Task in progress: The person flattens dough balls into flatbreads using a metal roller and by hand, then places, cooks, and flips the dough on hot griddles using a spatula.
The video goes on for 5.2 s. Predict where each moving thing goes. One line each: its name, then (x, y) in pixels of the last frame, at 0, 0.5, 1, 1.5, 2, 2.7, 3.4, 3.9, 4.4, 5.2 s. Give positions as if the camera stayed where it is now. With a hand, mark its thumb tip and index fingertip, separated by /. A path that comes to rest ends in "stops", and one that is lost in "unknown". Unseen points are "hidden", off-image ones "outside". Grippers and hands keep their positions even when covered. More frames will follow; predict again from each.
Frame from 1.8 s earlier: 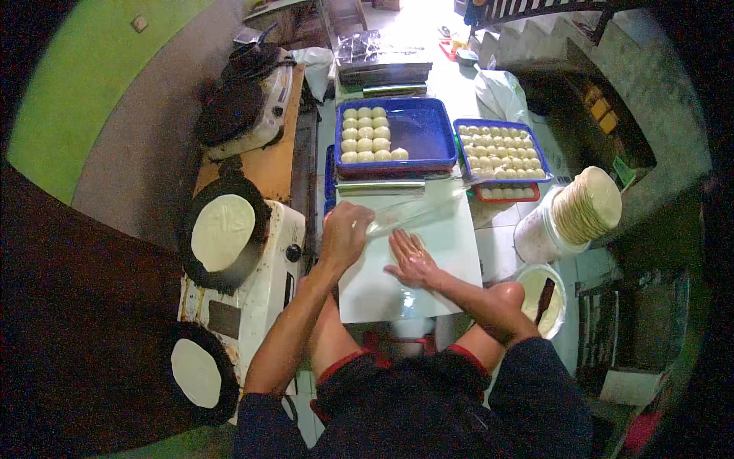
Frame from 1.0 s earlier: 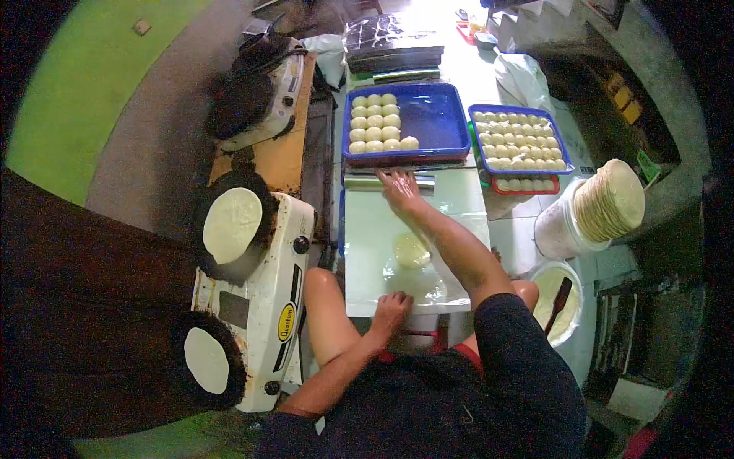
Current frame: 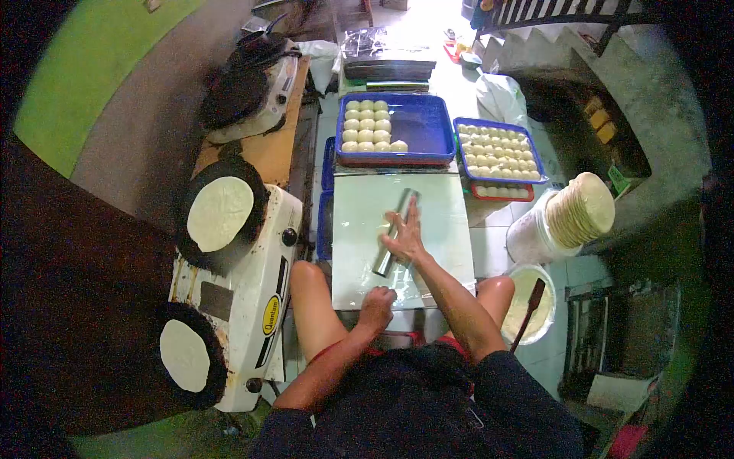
metal roller: (396, 232) (402, 227) (404, 232) (414, 229) (398, 232) (415, 231) (398, 177) stops
long brown spatula: (528, 314) (528, 314) (528, 314) (528, 314) (528, 314) (528, 314) (528, 314) (536, 316) (272, 246) (228, 233)
left hand: (387, 304)/(392, 300) (386, 309)/(391, 298) (385, 309)/(390, 299) (386, 307)/(393, 299) (386, 310)/(392, 299) (389, 303)/(395, 300) (427, 229)/(419, 205) (403, 262)/(394, 233) (344, 278)/(324, 250) (217, 228)/(209, 215)
right hand: (384, 230)/(387, 208) (392, 233)/(390, 216) (387, 235)/(381, 207) (407, 242)/(405, 214) (394, 225)/(399, 201) (416, 251)/(402, 229) (522, 256)/(537, 239) (520, 348)/(532, 346) (327, 260)/(311, 248) (277, 233)/(266, 226)

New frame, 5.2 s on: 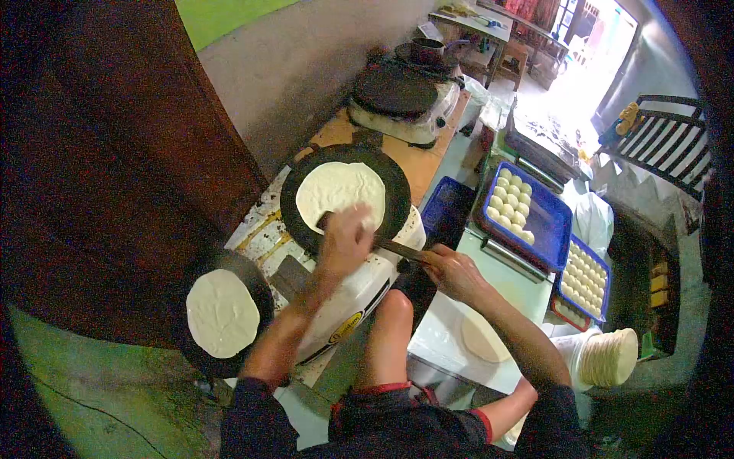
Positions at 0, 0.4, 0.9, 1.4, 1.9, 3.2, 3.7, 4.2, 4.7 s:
long brown spatula: (388, 244) (463, 246) (380, 206) (565, 412) (532, 429) (563, 408) stops
clear plastic sheet: (487, 316) (487, 316) (487, 316) (487, 316) (493, 319) (551, 234) (524, 230) stops
dough piece: (487, 329) (487, 329) (487, 329) (487, 329) (487, 329) (493, 321) (492, 327) (485, 343) (415, 319)
round flatbread: (341, 196) (352, 199) (338, 200) (583, 376) (539, 415) (553, 405) stops
left hand: (371, 229)/(366, 209) (340, 215)/(361, 183) (368, 147)/(390, 116) (478, 317)/(488, 299) (498, 362)/(510, 352) (572, 252)/(580, 241) (497, 294)/(499, 289) (491, 321)/(481, 321) (407, 289)/(407, 295)
right hand: (428, 270)/(419, 257) (501, 281)/(496, 268) (390, 222)/(378, 203) (553, 423)/(567, 411) (515, 440)/(520, 435) (521, 292)/(521, 290) (520, 305)/(521, 294) (517, 343)/(506, 320) (450, 294)/(427, 263)

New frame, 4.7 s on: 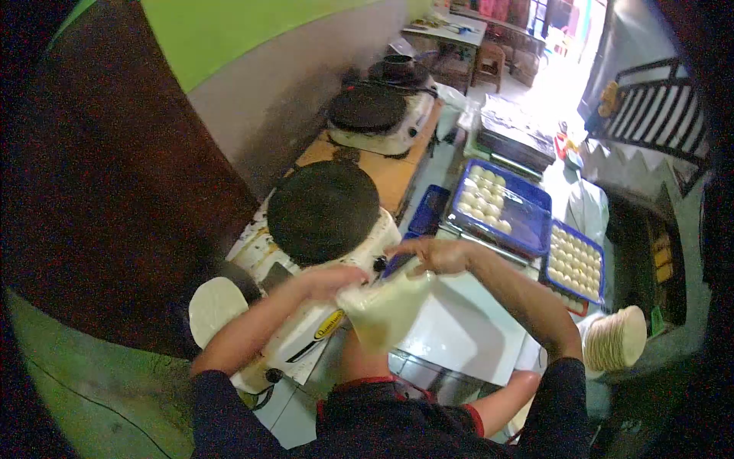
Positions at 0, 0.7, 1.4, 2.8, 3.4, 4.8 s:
metal roller: (486, 247) (486, 247) (486, 247) (486, 247) (486, 247) (475, 301)
clear plastic sheet: (499, 218) (499, 218) (499, 218) (473, 306) (514, 239) (472, 310)
dough piece: (384, 308) (321, 210) stops
dough piece: (503, 227) (503, 227) (503, 227) (509, 216) (476, 306) hidden
left hand: (368, 277)/(372, 285) (311, 227)/(314, 215) (297, 211)/(283, 201) (460, 293)/(451, 286) (514, 239)/(511, 230) (435, 361)/(442, 357)
right hand: (409, 279)/(386, 253) (336, 222)/(331, 209) (368, 239)/(374, 229) (501, 216)/(512, 212) (447, 300)/(471, 274) (460, 304)/(463, 285)

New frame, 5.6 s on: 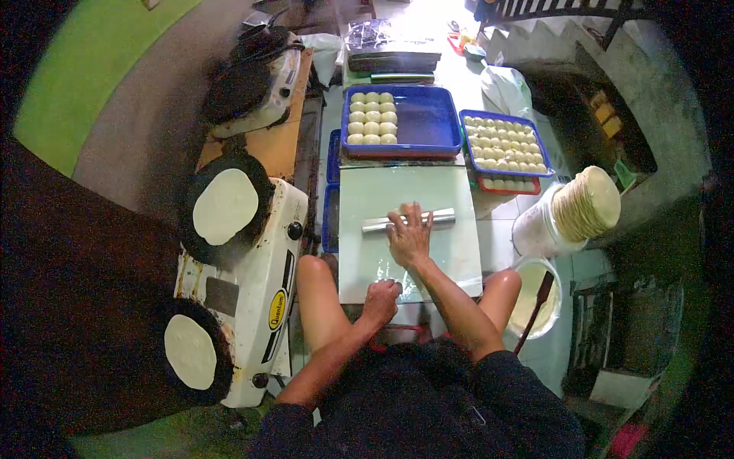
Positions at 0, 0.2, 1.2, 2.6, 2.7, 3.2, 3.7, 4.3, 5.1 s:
metal roller: (408, 221) (407, 220) (422, 227) (395, 170) stops
long brown spatula: (533, 312) (533, 312) (533, 312) (544, 308) (544, 286) (217, 369) (184, 371) (198, 337) (182, 348)
round flatbread: (189, 351) (189, 351) (189, 351) (189, 351) (189, 351) (189, 351) (176, 366) (196, 353) (185, 351)
left hand: (393, 300)/(397, 293) (393, 299)/(398, 291) (392, 303)/(396, 294) (421, 265)/(424, 239) (398, 270)/(392, 242) (297, 332)/(288, 320) (292, 364)/(285, 354) (202, 352)/(175, 359) (131, 340)/(110, 325)
right hand: (392, 233)/(390, 213) (396, 226)/(398, 209) (409, 244)/(401, 226) (530, 338)/(541, 330) (535, 328)/(544, 317) (271, 356)/(250, 352) (200, 363)/(193, 360) (256, 317)/(243, 310) (207, 341)/(196, 335)

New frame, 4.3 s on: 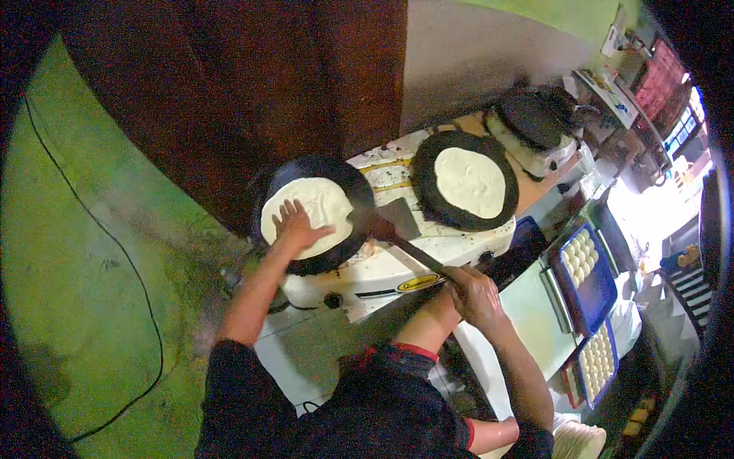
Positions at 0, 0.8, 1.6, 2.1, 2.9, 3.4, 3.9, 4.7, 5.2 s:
long brown spatula: (407, 247) (363, 226) outside outside outside (523, 451) stops
clear plastic sheet: (522, 327) (522, 327) (523, 348) (517, 342) (537, 324) (582, 282) stops
round flatbread: (307, 217) (318, 211) outside (494, 456) stops
dough piece: (526, 348) (526, 348) (526, 348) (526, 348) (526, 348) (527, 348) (519, 352) (438, 304) (318, 217)
left hand: (331, 232)/(296, 202) (349, 163)/(351, 126) (529, 394)/(534, 388) (508, 377)/(514, 372) (558, 322)/(564, 315) (563, 326)/(572, 319) (537, 334)/(538, 330) (432, 272)/(439, 277) (299, 254)/(299, 242)
right hand: (451, 289)/(447, 272) (368, 240)/(364, 224) outside outside (516, 457)/(517, 456) (546, 321)/(544, 322) (544, 347)/(542, 339) (475, 297)/(457, 257) (358, 237)/(349, 232)

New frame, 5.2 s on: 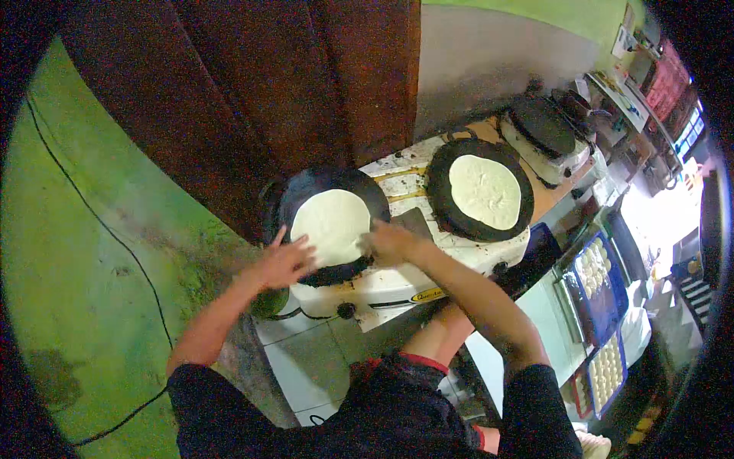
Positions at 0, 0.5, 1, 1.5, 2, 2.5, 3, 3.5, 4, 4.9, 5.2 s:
clear plastic sheet: (594, 293) (594, 293) (594, 293) (594, 293) (594, 293) (590, 299) (564, 319) (542, 340) (541, 348) (580, 351) (543, 357)
dough piece: (606, 265) (606, 265) (606, 265) (606, 265) (606, 265) (606, 265) (606, 265) (608, 262) (556, 354) (538, 359) (540, 361)
left hand: (312, 265)/(313, 253) (333, 215)/(321, 194) (321, 219)/(307, 203) (306, 248)/(302, 224) (364, 202)/(355, 184) (575, 272)/(563, 247) (539, 287)/(524, 266) (581, 257)/(569, 252) (553, 312)/(546, 301) (571, 346)/(569, 341) (512, 364)/(514, 363)
right hand: (372, 248)/(363, 243) (338, 256)/(336, 234) (323, 239)/(329, 217) (347, 238)/(361, 216) (454, 288)/(449, 282) (548, 389)/(547, 384) (622, 321)/(619, 317) (604, 256)/(611, 261) (548, 362)/(550, 350) (518, 358)/(537, 348) (577, 381)/(580, 376)

